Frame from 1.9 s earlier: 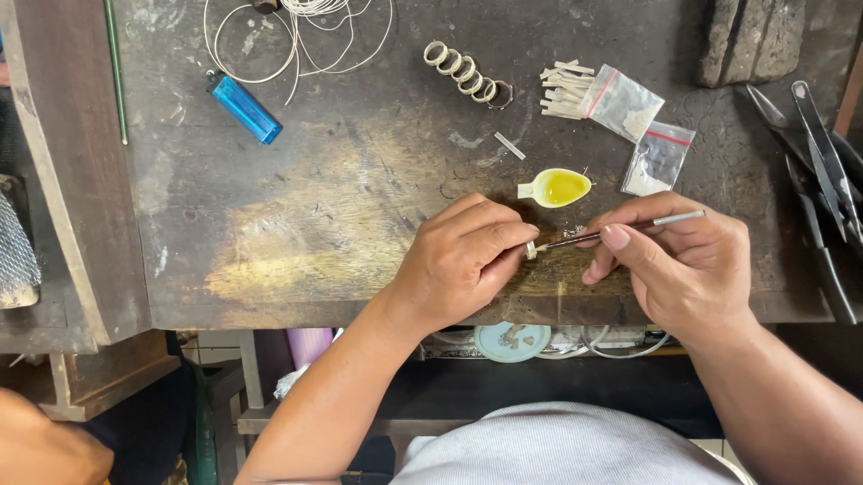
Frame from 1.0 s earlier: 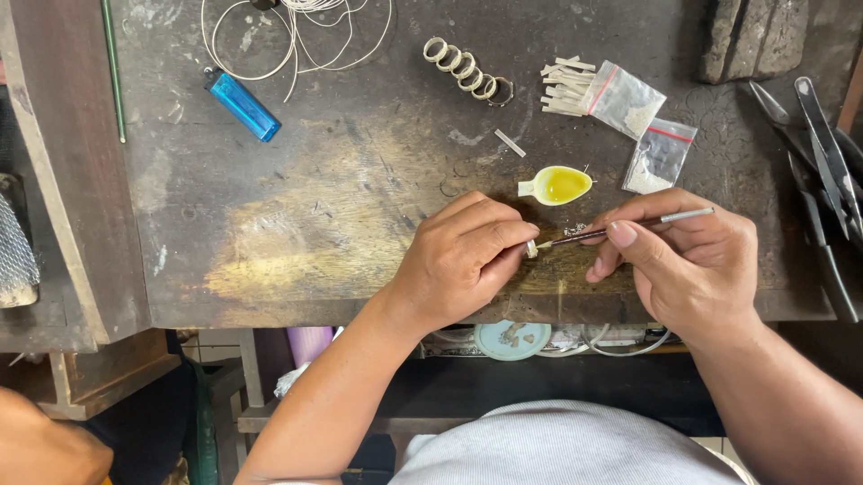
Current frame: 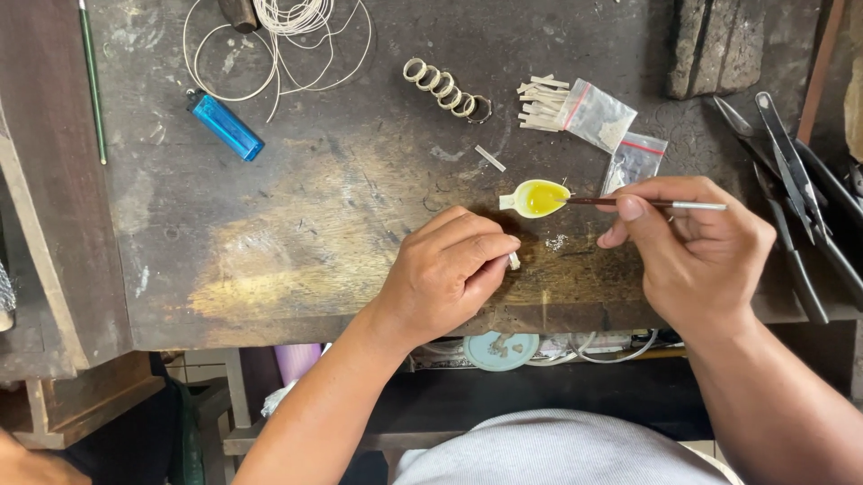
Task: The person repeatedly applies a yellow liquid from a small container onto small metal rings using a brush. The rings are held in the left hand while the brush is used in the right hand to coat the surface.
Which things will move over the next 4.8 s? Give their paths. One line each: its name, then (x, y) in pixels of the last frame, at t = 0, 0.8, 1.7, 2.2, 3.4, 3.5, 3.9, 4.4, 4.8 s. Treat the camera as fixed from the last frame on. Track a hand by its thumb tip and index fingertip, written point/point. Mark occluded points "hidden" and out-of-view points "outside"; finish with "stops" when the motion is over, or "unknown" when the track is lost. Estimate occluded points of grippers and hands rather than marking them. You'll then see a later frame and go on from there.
thin brown brush with silver end: (639, 203) (602, 237) (640, 204) (639, 206) (636, 227) (642, 220) (648, 231) (642, 225) (642, 225)
left hand: (509, 248)/(516, 244) (508, 246)/(516, 243) (507, 245)/(513, 246) (508, 246)/(511, 248) (505, 260)/(506, 263) (505, 258)/(508, 257) (503, 249)/(508, 249) stops
right hand: (622, 196)/(622, 193) (591, 235)/(587, 250) (635, 197)/(624, 200) (628, 196)/(625, 195) (630, 206)/(626, 223) (629, 204)/(630, 221) (648, 216)/(643, 223) (638, 212)/(631, 216) (638, 211)/(632, 215)

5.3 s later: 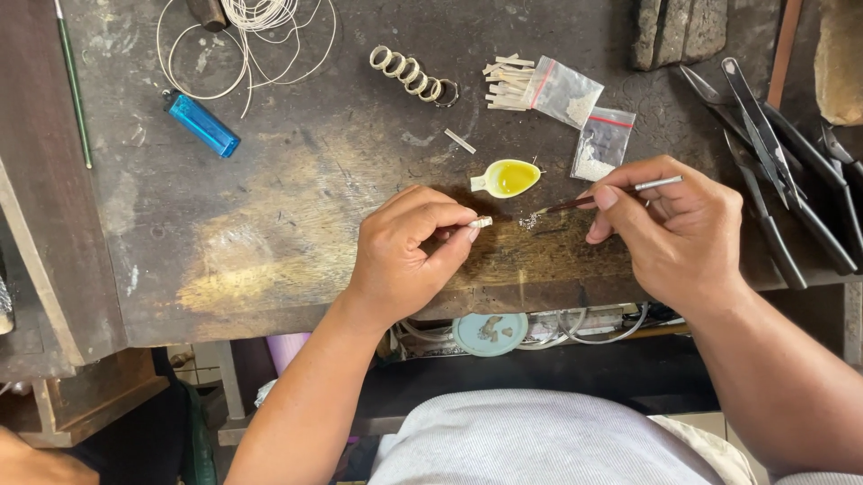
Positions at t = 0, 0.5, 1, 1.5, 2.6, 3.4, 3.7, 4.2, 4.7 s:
thin brown brush with silver end: (605, 197) (602, 199) (599, 200) (596, 217) (571, 232) (588, 219) (594, 219) (584, 220) (580, 221)
small silver ring: (481, 222) (481, 223) (481, 226) (491, 254) (493, 261) (495, 245) stops
left hand: (473, 222)/(473, 223) (473, 224)/(474, 224) (473, 226)/(473, 226) (485, 247)/(491, 244) (487, 250)/(494, 250) (497, 261)/(489, 259) (500, 258)/(491, 259) stops
right hand: (601, 186)/(594, 188) (597, 189)/(591, 195) (595, 191)/(587, 195) (596, 205)/(594, 218) (566, 230)/(561, 227) (592, 212)/(592, 217) (604, 211)/(594, 218) (590, 216)/(580, 220) (583, 218)/(572, 219)

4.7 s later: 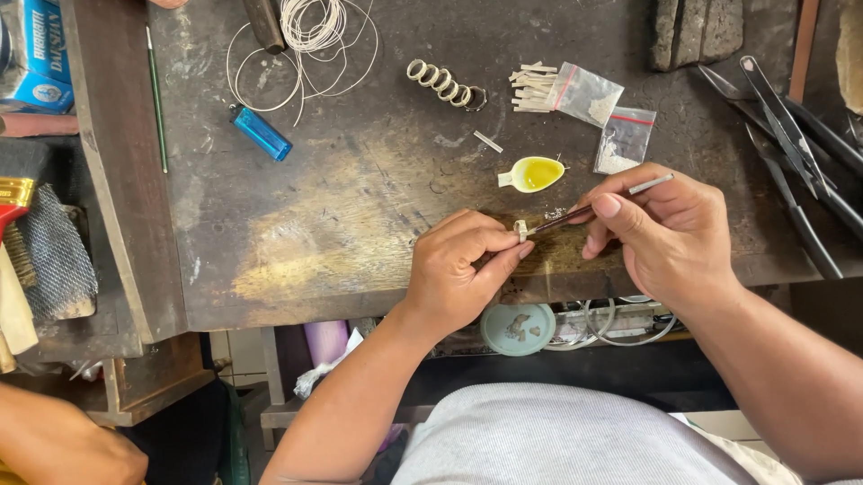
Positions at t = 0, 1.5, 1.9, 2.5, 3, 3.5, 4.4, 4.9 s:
thin brown brush with silver end: (599, 205) (598, 210) (599, 210) (600, 211) (600, 211) (599, 210) (613, 202) (612, 193)
right hand: (601, 200)/(591, 204) (600, 206)/(593, 207) (598, 206)/(590, 208) (601, 205)/(593, 207) (599, 208)/(592, 209) (600, 206)/(592, 208) (618, 196)/(612, 200) (602, 187)/(601, 188)

